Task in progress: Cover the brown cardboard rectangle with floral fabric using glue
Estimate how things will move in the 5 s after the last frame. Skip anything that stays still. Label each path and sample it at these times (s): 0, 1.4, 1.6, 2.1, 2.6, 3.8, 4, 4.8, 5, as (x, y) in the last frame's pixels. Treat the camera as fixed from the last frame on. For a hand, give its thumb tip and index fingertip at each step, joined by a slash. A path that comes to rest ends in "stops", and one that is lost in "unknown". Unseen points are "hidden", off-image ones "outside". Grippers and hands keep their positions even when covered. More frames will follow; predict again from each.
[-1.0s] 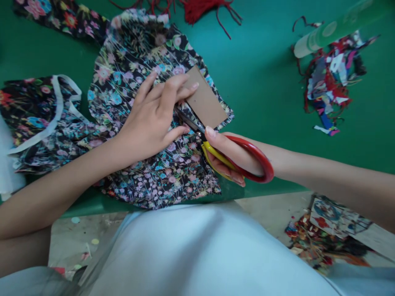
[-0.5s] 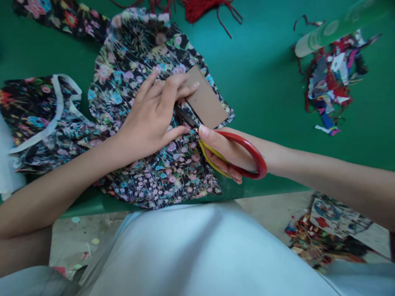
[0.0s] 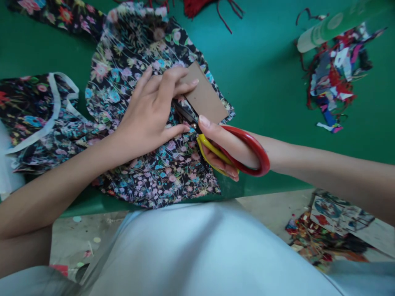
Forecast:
scissors with red and yellow handles: (214, 138) (207, 134) (203, 131) (204, 126) (201, 125) (200, 124) (197, 123) (193, 121) (192, 120)
brown cardboard rectangle: (204, 96) (204, 96) (203, 95) (203, 94) (201, 93) (194, 91) stops
large black floral fabric: (151, 108) (152, 108) (152, 108) (153, 109) (153, 113) (146, 123) stops
left hand: (186, 121)/(197, 76) (188, 123)/(200, 74) (187, 122)/(201, 67) (188, 124)/(199, 75) (189, 131)/(195, 72) (182, 114)/(162, 60) (183, 113)/(163, 58) (187, 114)/(166, 60) (186, 114)/(165, 60)
right hand: (192, 116)/(221, 166) (183, 113)/(212, 158) (178, 106)/(204, 155) (184, 105)/(217, 157) (188, 101)/(213, 155) (179, 96)/(211, 155) (176, 95)/(208, 151) (176, 95)/(206, 152) (175, 89)/(206, 149)

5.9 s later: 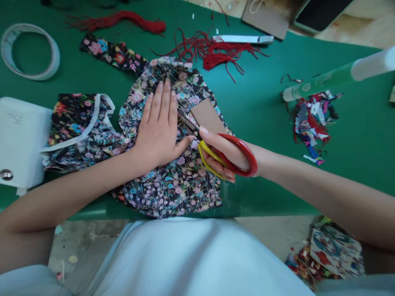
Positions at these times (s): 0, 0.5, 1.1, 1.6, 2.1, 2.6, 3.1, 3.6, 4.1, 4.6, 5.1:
scissors with red and yellow handles: (211, 144) (232, 115) (226, 105) (224, 91) (219, 88) (219, 88) (220, 89) (217, 92) (220, 88) stops
left hand: (197, 136)/(183, 94) (196, 137)/(185, 90) (194, 135)/(178, 91) (195, 135)/(177, 91) (195, 136)/(177, 92) (196, 136)/(180, 90) (197, 136)/(176, 90) (196, 136)/(173, 91) (197, 135)/(174, 90) (195, 136)/(174, 91) (193, 135)/(171, 92)
right hand: (199, 125)/(220, 167) (212, 137)/(242, 106) (217, 125)/(236, 90) (225, 103)/(227, 81) (222, 93)/(219, 76) (221, 87)/(220, 75) (220, 91)/(226, 73) (210, 100)/(217, 79) (224, 91)/(216, 76) (224, 97)/(221, 75) (226, 96)/(231, 74)

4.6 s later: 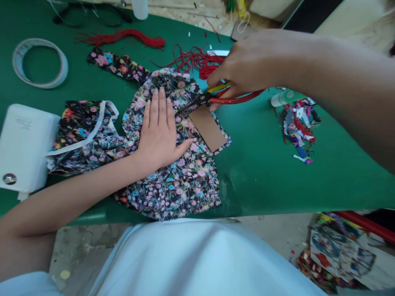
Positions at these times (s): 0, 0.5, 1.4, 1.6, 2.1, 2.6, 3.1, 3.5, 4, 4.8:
scissors with red and yellow handles: (214, 97) (215, 98) (214, 128) (214, 128) (217, 153) (209, 149) (205, 147) (200, 146) (198, 147) (201, 145)
left hand: (194, 139)/(173, 98) (192, 138)/(170, 99) (187, 139)/(163, 97) (187, 139)/(164, 97) (187, 139)/(165, 98) (188, 139)/(165, 98) (188, 139)/(165, 97) (185, 139)/(165, 98) stops
right hand: (219, 103)/(216, 84) (221, 102)/(224, 83) (219, 128)/(223, 128) (211, 132)/(223, 129) (195, 144)/(219, 166) (188, 130)/(214, 167) (184, 126)/(207, 164) (184, 124)/(199, 160) (188, 125)/(193, 158) (192, 128)/(198, 160)

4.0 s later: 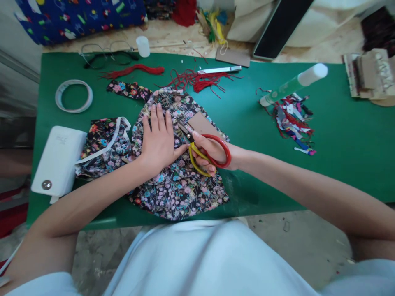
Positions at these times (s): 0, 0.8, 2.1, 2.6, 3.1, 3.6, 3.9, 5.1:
scissors with red and yellow handles: (199, 146) (202, 143) (237, 134) (219, 157) (218, 158) (217, 156) (219, 157) (258, 120)
large black floral fabric: (176, 155) (176, 155) (176, 155) (176, 155) (177, 160) (158, 157) (127, 165) (130, 157)
left hand: (186, 143)/(168, 110) (187, 143)/(168, 110) (177, 132)/(167, 111) (177, 133)/(171, 112) (169, 130)/(170, 119) (96, 115)/(104, 109) (109, 127)/(107, 124) (190, 121)/(189, 125)
right hand: (188, 128)/(196, 156) (192, 129)/(201, 157) (237, 138)/(237, 130) (221, 159)/(214, 150) (222, 158)/(216, 151) (223, 155)/(217, 150) (224, 155)/(217, 150) (212, 135)/(218, 129)

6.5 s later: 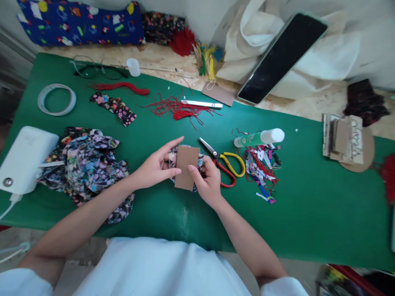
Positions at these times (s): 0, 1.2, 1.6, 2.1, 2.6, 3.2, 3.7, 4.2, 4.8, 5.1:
brown cardboard rectangle: (186, 168) (184, 158) stops
small rectangular floral fabric piece: (185, 169) (183, 162) stops
left hand: (184, 170)/(184, 141) (175, 162)/(179, 133) (173, 163)/(186, 144) (172, 156)/(179, 144) (172, 159)/(181, 149) (173, 165)/(182, 145) (172, 165)/(179, 144) (172, 167)/(180, 142) (171, 168)/(180, 143) unknown
right hand: (188, 165)/(189, 161) (191, 166)/(195, 149) (184, 174)/(186, 162) (180, 175)/(177, 162) (183, 179)/(182, 163) (187, 178)/(182, 163) (190, 171)/(192, 151) stops

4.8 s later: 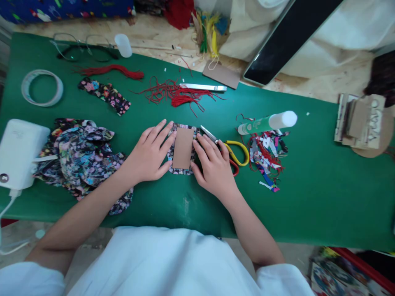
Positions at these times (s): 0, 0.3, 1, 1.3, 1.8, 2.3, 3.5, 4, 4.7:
right hand: (192, 162)/(191, 140) (191, 161)/(191, 140) (191, 162)/(192, 141) (191, 162)/(192, 141) (188, 163)/(193, 140) (182, 170)/(190, 141) unknown

